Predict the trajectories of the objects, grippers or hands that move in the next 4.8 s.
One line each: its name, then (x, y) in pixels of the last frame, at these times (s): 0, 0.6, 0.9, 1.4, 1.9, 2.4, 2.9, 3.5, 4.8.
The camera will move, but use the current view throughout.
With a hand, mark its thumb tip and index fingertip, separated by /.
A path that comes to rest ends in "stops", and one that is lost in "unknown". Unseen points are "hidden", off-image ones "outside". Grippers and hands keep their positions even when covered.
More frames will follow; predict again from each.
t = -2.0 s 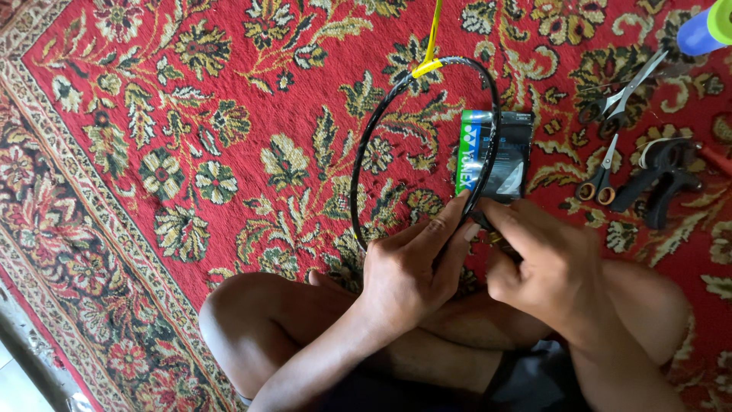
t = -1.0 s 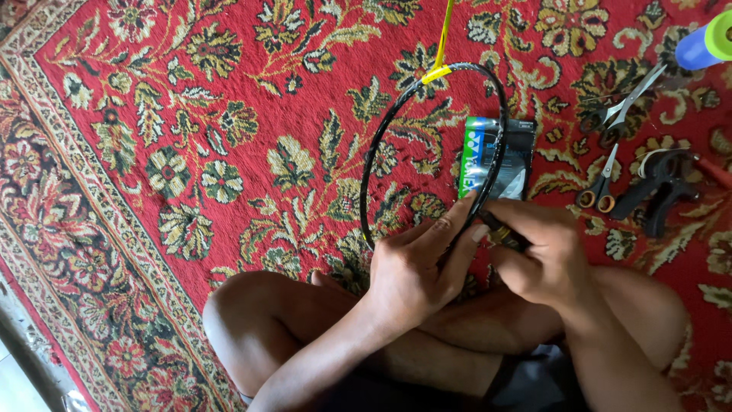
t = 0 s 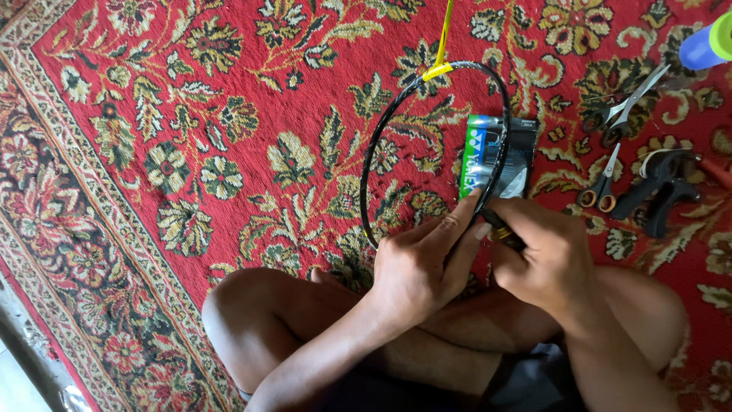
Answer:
yellow and black unstrung badminton racket: (437, 71) (446, 73) (441, 70) (449, 66) (453, 70) (456, 70) (458, 74) (468, 74) (462, 74)
black-handled tool with yellow collar: (504, 233) (496, 225) (512, 225) (521, 223) (517, 231) (512, 228) (515, 225) (526, 226) (509, 231)
left hand: (480, 233)/(474, 194) (489, 245)/(478, 194) (471, 229)/(465, 185) (472, 224)/(471, 183) (475, 226)/(480, 193) (473, 228)/(474, 189) (478, 232)/(479, 192) (480, 232)/(485, 193) (487, 224)/(478, 196)
right hand: (503, 234)/(487, 219) (497, 262)/(481, 245) (506, 247)/(484, 227) (539, 235)/(503, 182) (536, 250)/(504, 194) (520, 236)/(500, 189) (512, 239)/(483, 205) (545, 239)/(515, 194) (514, 244)/(501, 201)

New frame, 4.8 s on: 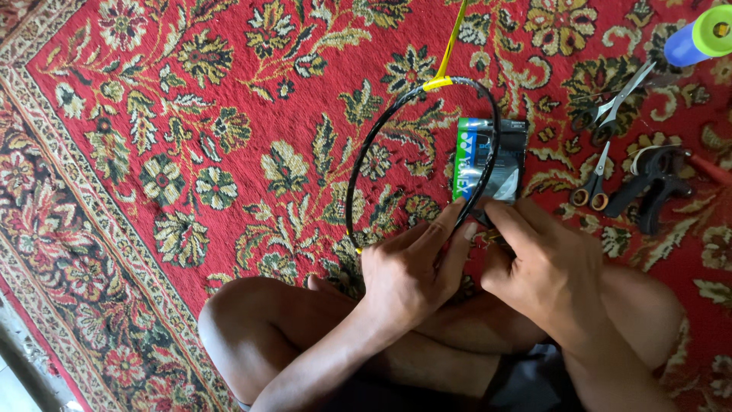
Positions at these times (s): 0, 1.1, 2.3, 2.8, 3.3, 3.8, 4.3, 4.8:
yellow and black unstrung badminton racket: (438, 82) (433, 83) (430, 86) (437, 88) (441, 87) (448, 87) (458, 90) (452, 69)
black-handled tool with yellow collar: (494, 235) (490, 232) (487, 232) (489, 230) (486, 232) (489, 232) (536, 188) (578, 187)
left hand: (470, 228)/(460, 201) (457, 234)/(454, 214) (456, 237)/(454, 215) (456, 233)/(452, 210) (460, 233)/(455, 211) (469, 235)/(467, 213) (471, 238)/(478, 200) (497, 262)/(494, 213)
right hand: (501, 247)/(486, 205) (488, 248)/(461, 230) (484, 233)/(476, 234) (493, 241)/(475, 214) (491, 232)/(483, 209) (491, 237)/(486, 239) (514, 203)/(500, 167) (533, 182)/(532, 139)

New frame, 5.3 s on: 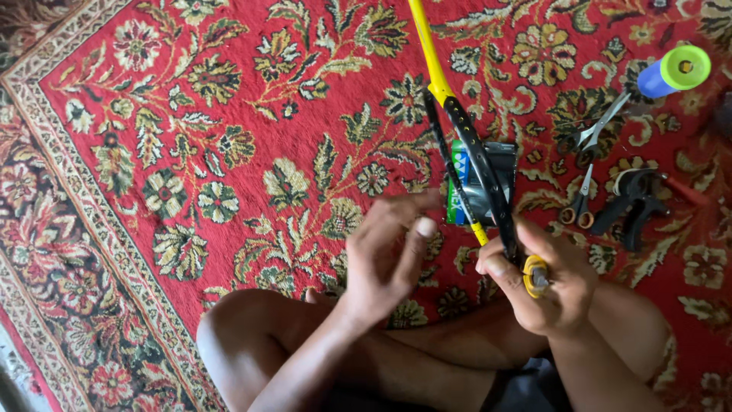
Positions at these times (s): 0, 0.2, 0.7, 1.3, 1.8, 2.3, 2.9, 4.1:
yellow and black unstrung badminton racket: (440, 92) (432, 97) (413, 109) (364, 157) (357, 158) (372, 157) (375, 161) (368, 165)
black-handled tool with yellow collar: (536, 276) (524, 282) (521, 281) (509, 265) (529, 217) (482, 220) (481, 226) (469, 224)
left hand: (428, 225)/(437, 216) (447, 247)/(451, 215) (451, 256)/(461, 226) (398, 219)/(314, 156) (424, 175)/(328, 139) (435, 179)/(343, 139) (439, 183)/(344, 144) (430, 183)/(338, 151)
right hand: (500, 262)/(523, 227) (486, 265)/(502, 232) (481, 272)/(497, 230) (466, 261)/(463, 265) (497, 208)/(506, 176) (498, 230)/(468, 191) (493, 236)/(463, 194) (480, 227)/(458, 195)

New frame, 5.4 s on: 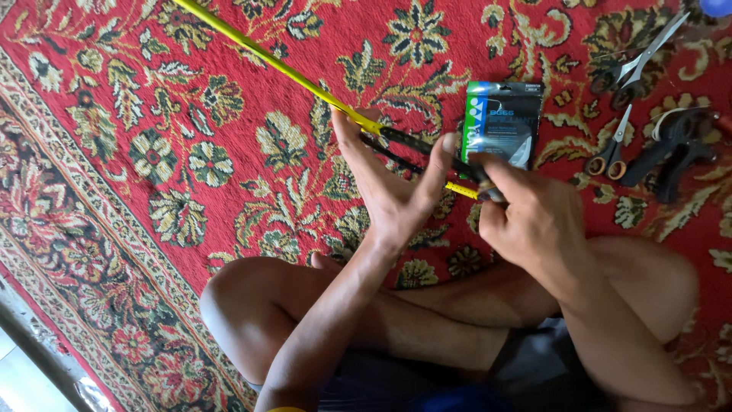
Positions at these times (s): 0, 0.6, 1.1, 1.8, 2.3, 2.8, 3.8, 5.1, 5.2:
yellow and black unstrung badminton racket: (372, 126) (377, 120) (391, 111) (390, 112) (388, 112) (382, 106) (396, 118) (420, 137) (423, 138)
black-handled tool with yellow collar: (489, 191) (502, 181) (516, 172) (504, 181) (497, 175) (518, 157) (579, 160) (563, 157) (561, 151)
left hand: (445, 144)/(336, 115) (450, 143)/(338, 99) (434, 131)/(354, 92) (436, 130)/(357, 90) (434, 128)/(353, 92) (428, 125)/(345, 89) (410, 123)/(371, 79) (406, 134)/(441, 130) (414, 143)/(442, 133)
right hand: (501, 199)/(476, 153) (471, 184)/(474, 167) (528, 183)/(502, 137) (523, 175)/(486, 141) (508, 179)/(482, 138) (500, 158)/(496, 133) (542, 171)/(539, 140) (582, 143)/(549, 120) (530, 133)/(556, 114)

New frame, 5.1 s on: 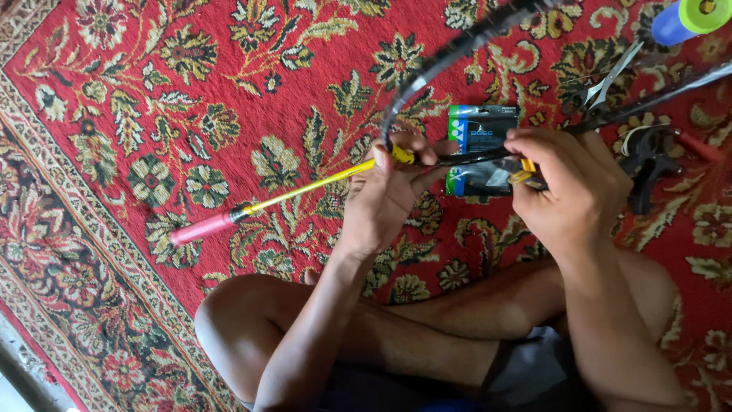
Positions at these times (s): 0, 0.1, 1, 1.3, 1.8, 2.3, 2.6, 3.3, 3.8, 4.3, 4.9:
yellow and black unstrung badminton racket: (396, 157) (398, 157) (438, 224) (443, 242) (460, 257) (454, 258) (454, 259) (460, 264) (451, 267) (451, 266) (452, 260)
black-handled tool with yellow collar: (527, 173) (525, 168) (496, 165) (495, 172) (500, 174) (503, 178) (503, 176) (503, 180) (510, 181) (514, 182) (507, 181)
left hand: (383, 154)/(415, 150) (390, 162)/(415, 153) (449, 248)/(467, 219) (455, 267)/(472, 238) (472, 284)/(486, 256) (464, 286)/(478, 260) (471, 288)/(479, 262) (478, 294)/(486, 271) (465, 299)/(476, 273) (465, 299)/(476, 274) (470, 297)/(478, 266)
right hand: (543, 160)/(512, 140) (497, 152)/(517, 135) (495, 171)/(497, 132) (495, 180)/(495, 138) (493, 178)/(498, 143) (496, 185)/(486, 167) (505, 185)/(492, 152) (498, 186)/(497, 156) (492, 208)/(480, 176) (512, 194)/(498, 162) (505, 234)/(483, 185)

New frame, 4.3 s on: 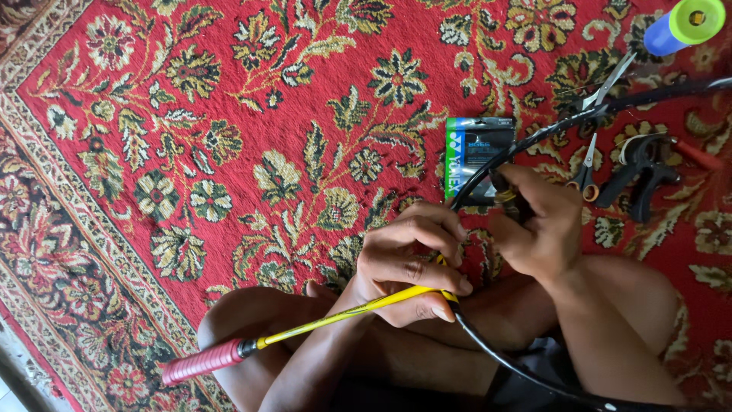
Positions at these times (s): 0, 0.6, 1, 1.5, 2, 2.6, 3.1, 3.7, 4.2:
yellow and black unstrung badminton racket: (441, 285) (443, 278) (436, 273) (435, 268) (440, 274) (431, 271) (431, 274) (424, 263) (424, 260)
black-handled tool with yellow collar: (507, 197) (500, 196) (512, 202) (486, 202) (484, 206) (483, 206) (488, 205) (487, 208) (483, 197)
left hand: (455, 318)/(467, 292) (460, 316)/(469, 285) (450, 308)/(461, 281) (443, 305)/(457, 273) (454, 310)/(462, 279) (439, 306)/(452, 276) (445, 322)/(455, 281) (436, 308)/(447, 270) (439, 305)/(447, 267)
right hand: (505, 209)/(490, 178) (500, 247)/(477, 200) (516, 255)/(491, 208) (481, 207)/(480, 168) (485, 206)/(472, 185) (477, 222)/(462, 203) (480, 248)/(467, 219) (493, 260)/(477, 226) (488, 211)/(476, 178)

